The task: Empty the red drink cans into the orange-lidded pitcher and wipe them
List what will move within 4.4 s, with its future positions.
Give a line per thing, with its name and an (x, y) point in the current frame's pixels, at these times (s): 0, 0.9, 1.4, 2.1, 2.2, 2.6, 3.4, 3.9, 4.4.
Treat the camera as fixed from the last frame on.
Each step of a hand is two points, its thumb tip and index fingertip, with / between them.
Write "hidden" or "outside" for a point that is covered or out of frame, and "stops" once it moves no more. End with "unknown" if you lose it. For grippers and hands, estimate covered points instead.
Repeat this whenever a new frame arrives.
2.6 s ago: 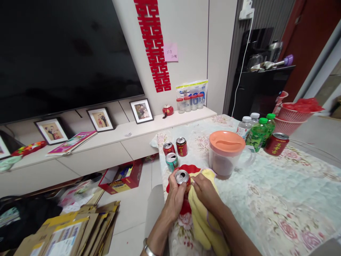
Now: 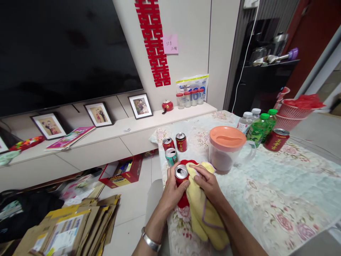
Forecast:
right hand: (194, 174)/(188, 166) (193, 175)/(188, 174) (192, 174)/(187, 174) (193, 173)/(187, 168) (193, 174)/(187, 167) (192, 178)/(189, 182) (192, 175)/(186, 170) (194, 179)/(189, 176) (193, 173)/(187, 168)

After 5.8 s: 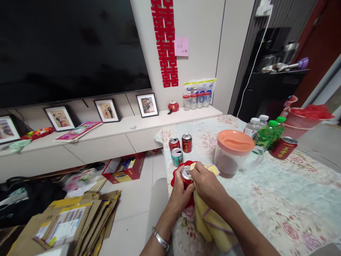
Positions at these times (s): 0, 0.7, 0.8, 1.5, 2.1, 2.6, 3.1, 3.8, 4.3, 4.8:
yellow cloth: (208, 213) (208, 209) (208, 208) (208, 209) (206, 207) stops
right hand: (198, 178)/(192, 182) (195, 165)/(192, 166) (197, 164)/(194, 166) (194, 176)/(194, 179) (196, 168)/(191, 163) (191, 173)/(193, 177) (197, 172)/(194, 174) (195, 178)/(190, 174) (199, 177)/(193, 171) (198, 183)/(192, 167)

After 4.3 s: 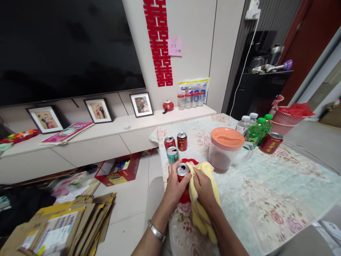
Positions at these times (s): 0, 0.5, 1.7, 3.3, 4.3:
left hand: (188, 173)/(181, 161) (187, 173)/(181, 163) (186, 177)/(180, 163) (189, 180)/(179, 165) (190, 167)/(181, 159)

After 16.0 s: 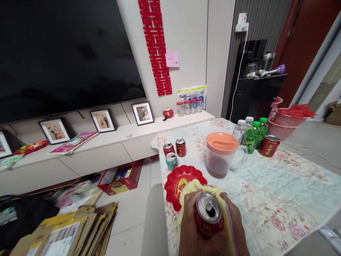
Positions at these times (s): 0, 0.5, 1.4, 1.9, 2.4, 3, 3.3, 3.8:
open red drink can: (208, 214) (197, 206) (192, 204) (208, 220) (191, 208) (195, 208) (200, 212) (195, 207)
yellow cloth: (220, 201) (219, 232) (208, 203) (214, 197) (210, 225) (213, 215) (213, 212) (214, 211)
left hand: (226, 226)/(203, 194) (207, 217)/(186, 186) (206, 209)/(185, 186) (226, 232)/(206, 200) (202, 212)/(185, 188) (208, 218)/(191, 189) (211, 228)/(202, 193) (208, 217)/(193, 189)
right hand: (218, 192)/(210, 200) (206, 189)/(194, 192) (211, 203)/(202, 196) (214, 200)/(205, 196) (202, 197)/(193, 199) (213, 208)/(210, 192) (214, 208)/(207, 189) (214, 206)/(212, 190)

